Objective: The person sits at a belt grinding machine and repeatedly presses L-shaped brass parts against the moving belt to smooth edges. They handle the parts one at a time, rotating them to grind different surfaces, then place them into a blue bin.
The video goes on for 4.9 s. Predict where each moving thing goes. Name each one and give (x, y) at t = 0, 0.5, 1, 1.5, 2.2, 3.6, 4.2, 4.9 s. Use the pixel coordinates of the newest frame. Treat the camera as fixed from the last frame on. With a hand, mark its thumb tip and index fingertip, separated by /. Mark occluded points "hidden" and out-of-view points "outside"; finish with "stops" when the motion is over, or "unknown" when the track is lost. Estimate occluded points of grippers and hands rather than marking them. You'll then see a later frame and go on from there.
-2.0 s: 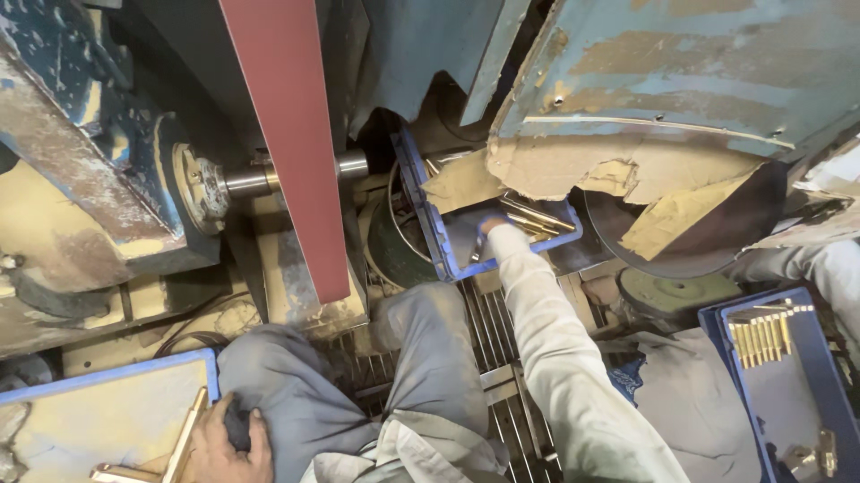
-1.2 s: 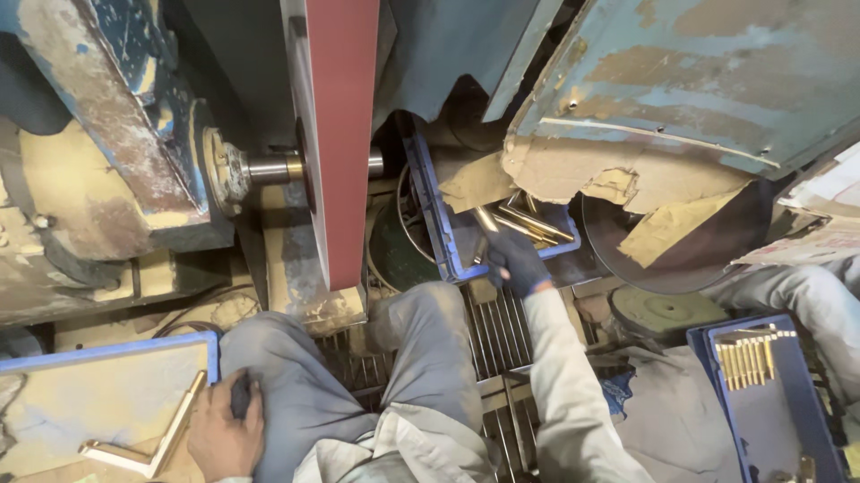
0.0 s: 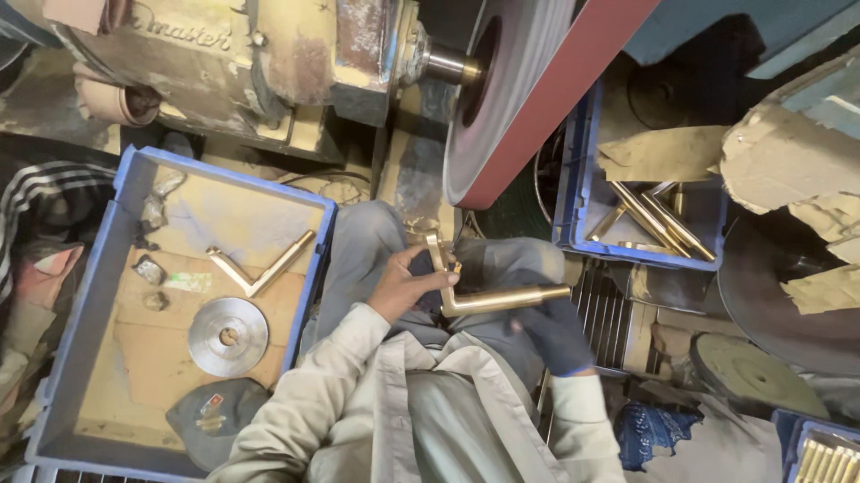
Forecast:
L-shaped brass part: (468, 305) (474, 313) (466, 291) (466, 279) (465, 279) (479, 300) (500, 315) (498, 273)
dark folded cloth pad: (422, 264) (431, 266) (441, 241) (444, 231) (444, 229) (440, 253) (457, 270) (443, 242)
left hand: (454, 279)/(452, 262) (456, 274)/(457, 261) (461, 235)/(458, 239) (462, 226)/(461, 229) (462, 218)/(461, 227) (454, 248)/(461, 244) (476, 273)/(484, 250) (450, 230)/(453, 231)
right hand: (521, 314)/(516, 282) (501, 299)/(484, 293) (498, 284)/(480, 281) (494, 278)/(480, 269) (493, 274)/(480, 273) (513, 282)/(496, 280) (535, 302)/(512, 292) (535, 262)/(512, 257)

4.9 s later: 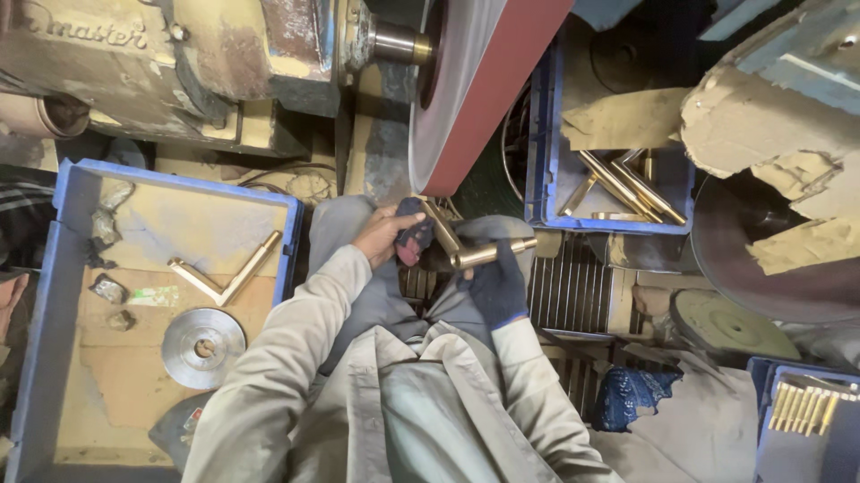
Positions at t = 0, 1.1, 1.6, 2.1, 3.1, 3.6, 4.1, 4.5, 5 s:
L-shaped brass part: (470, 258) (463, 223) (458, 212) (454, 207) (448, 209) (497, 294) (490, 290) (466, 235) (458, 219)
dark folded cloth pad: (413, 229) (415, 215) (412, 211) (408, 209) (396, 221) (423, 247) (429, 250) (419, 225) (413, 216)
left hand: (419, 216)/(423, 217) (418, 196)/(421, 197) (414, 191)/(417, 194) (409, 190)/(413, 194) (396, 203)/(401, 208) (434, 241)/(439, 219) (439, 241)/(445, 227) (424, 211)/(425, 215) (419, 199)/(419, 202)
right hand: (507, 244)/(483, 240) (498, 208)/(477, 211) (493, 195)/(467, 201) (487, 189)/(459, 200) (475, 191)/(459, 203) (535, 272)/(505, 265) (536, 277)/(512, 271) (507, 228)/(475, 233) (496, 209)/(469, 216)

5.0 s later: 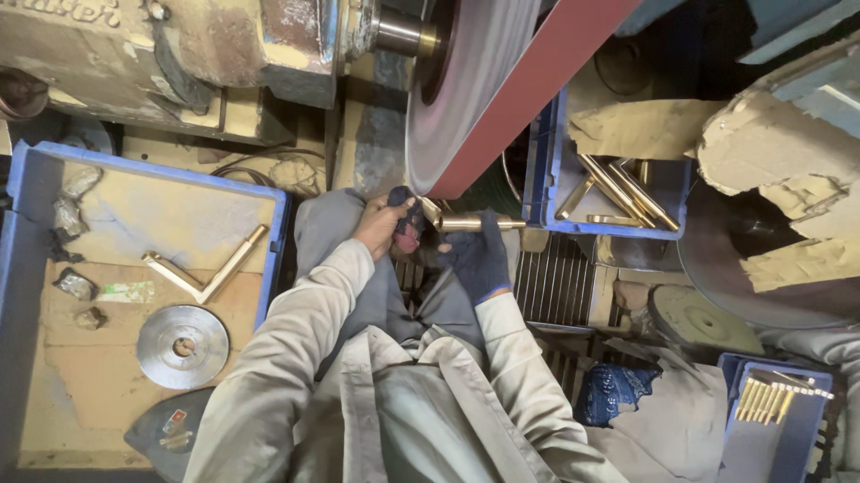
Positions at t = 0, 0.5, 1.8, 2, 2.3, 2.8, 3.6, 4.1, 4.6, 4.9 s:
L-shaped brass part: (453, 223) (447, 213) (496, 282) (499, 285) (492, 286) (500, 275) (530, 269) (503, 266) (493, 239) (493, 219)
dark folded cloth pad: (406, 217) (405, 217) (413, 246) (412, 247) (414, 256) (404, 252) (330, 264) (346, 257) (411, 235) (416, 221)
left hand: (412, 200)/(412, 203) (405, 201)/(407, 201) (429, 244)/(425, 207) (430, 247)/(426, 207) (430, 256)/(426, 217) (419, 254)/(403, 203) (350, 277)/(335, 236) (362, 264)/(343, 226) (432, 248)/(432, 233) (436, 223)/(432, 216)
right hand: (492, 215)/(464, 221) (484, 206)/(455, 212) (531, 258)/(505, 248) (518, 263)/(509, 251) (506, 274)/(505, 247) (497, 283)/(509, 264) (517, 274)/(525, 250) (494, 264)/(494, 245) (482, 242)/(498, 219) (481, 223)/(495, 206)

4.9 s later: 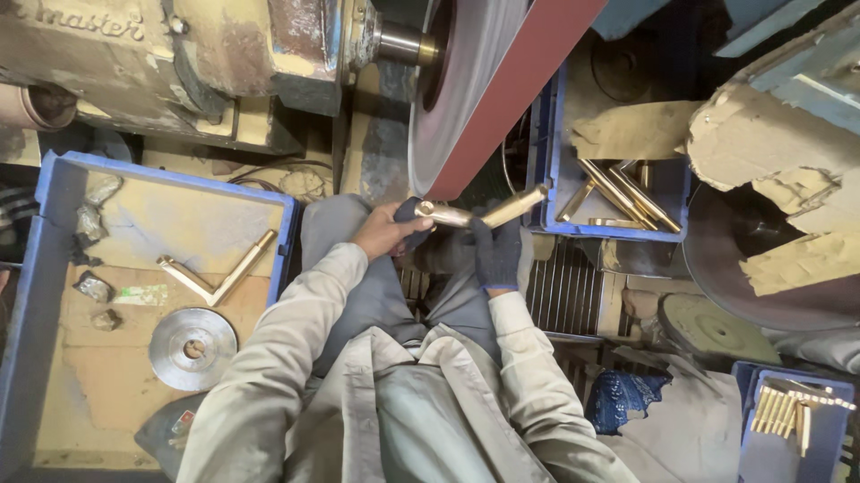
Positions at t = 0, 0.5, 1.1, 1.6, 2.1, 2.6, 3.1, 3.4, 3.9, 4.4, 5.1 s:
L-shaped brass part: (488, 219) (472, 202) (479, 205) (468, 201) (465, 198) (460, 206) (465, 203) (453, 205) (456, 208) stops
dark folded cloth pad: (411, 220) (400, 211) (406, 211) (396, 210) (394, 208) (400, 208) (401, 208) (395, 207) (402, 208) stops
left hand: (430, 222)/(428, 216) (416, 211)/(416, 205) (425, 210)/(422, 206) (416, 208)/(412, 207) (414, 203)/(411, 203) (420, 205)/(418, 204) (420, 205)/(416, 207) (415, 202)/(412, 204) (422, 202)/(417, 206) stops
right hand: (476, 223)/(490, 206) (462, 204)/(470, 190) (470, 207)/(477, 197) (463, 201)/(464, 191) (461, 196)/(460, 187) (467, 193)/(466, 196) (471, 194)/(467, 195) (466, 190)/(459, 197) (473, 194)/(467, 204) (477, 195)/(471, 200) (473, 199)/(468, 195)

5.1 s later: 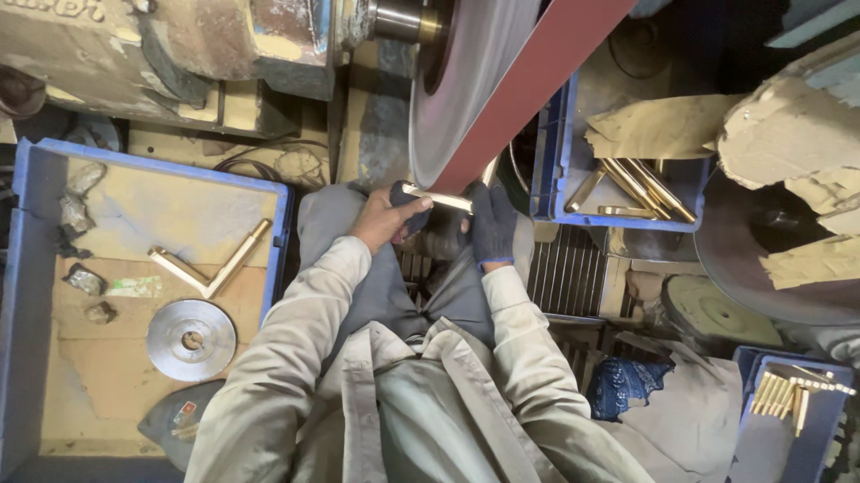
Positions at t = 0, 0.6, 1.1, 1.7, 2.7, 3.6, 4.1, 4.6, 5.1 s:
L-shaped brass part: (466, 204) (473, 207) (462, 202) (463, 204) (455, 201) (495, 212) stops
dark folded cloth pad: (407, 205) (412, 206) (404, 204) (408, 205) (400, 206) (420, 221) stops
left hand: (427, 202)/(422, 205) (432, 203)/(427, 207) (424, 200)/(418, 205) (427, 199)/(421, 203) (420, 199)/(413, 202) (438, 220)/(432, 216) (440, 210)/(434, 213) stops
right hand: (478, 195)/(473, 189) (484, 200)/(481, 192) (473, 191)/(470, 197) (477, 194)/(473, 193) (470, 183)/(458, 194) (488, 212)/(496, 194) (485, 203)/(490, 195) (486, 198)/(483, 209) (484, 218)/(487, 201)

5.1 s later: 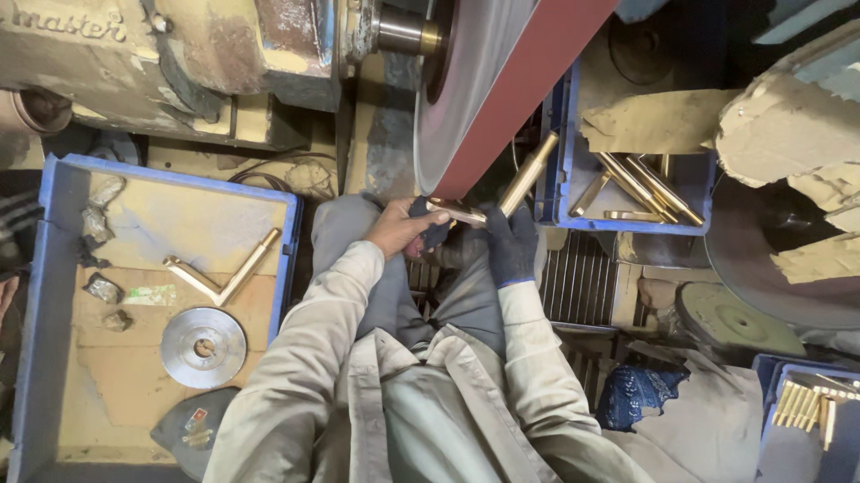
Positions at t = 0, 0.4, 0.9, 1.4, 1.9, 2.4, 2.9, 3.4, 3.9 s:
L-shaped brass part: (499, 212) (501, 215) (489, 207) (496, 203) (472, 205) (481, 204) (478, 203) (460, 200) (463, 202)
dark folded cloth pad: (427, 223) (426, 221) (427, 217) (426, 217) (421, 217) (418, 216) (415, 216) stops
left hand: (445, 214)/(444, 216) (444, 220)/(442, 216) (443, 207)/(438, 212) (441, 208)/(437, 213) (437, 203)/(432, 214) (436, 209)/(431, 213) (432, 207)/(428, 213) stops
right hand: (490, 220)/(492, 203) (496, 217)/(505, 196) (490, 199)/(493, 198) (492, 204)/(499, 205) (485, 188)/(477, 200) (489, 196)/(486, 202) (487, 195)/(481, 198) (477, 181)/(469, 188) (484, 188)/(476, 179)

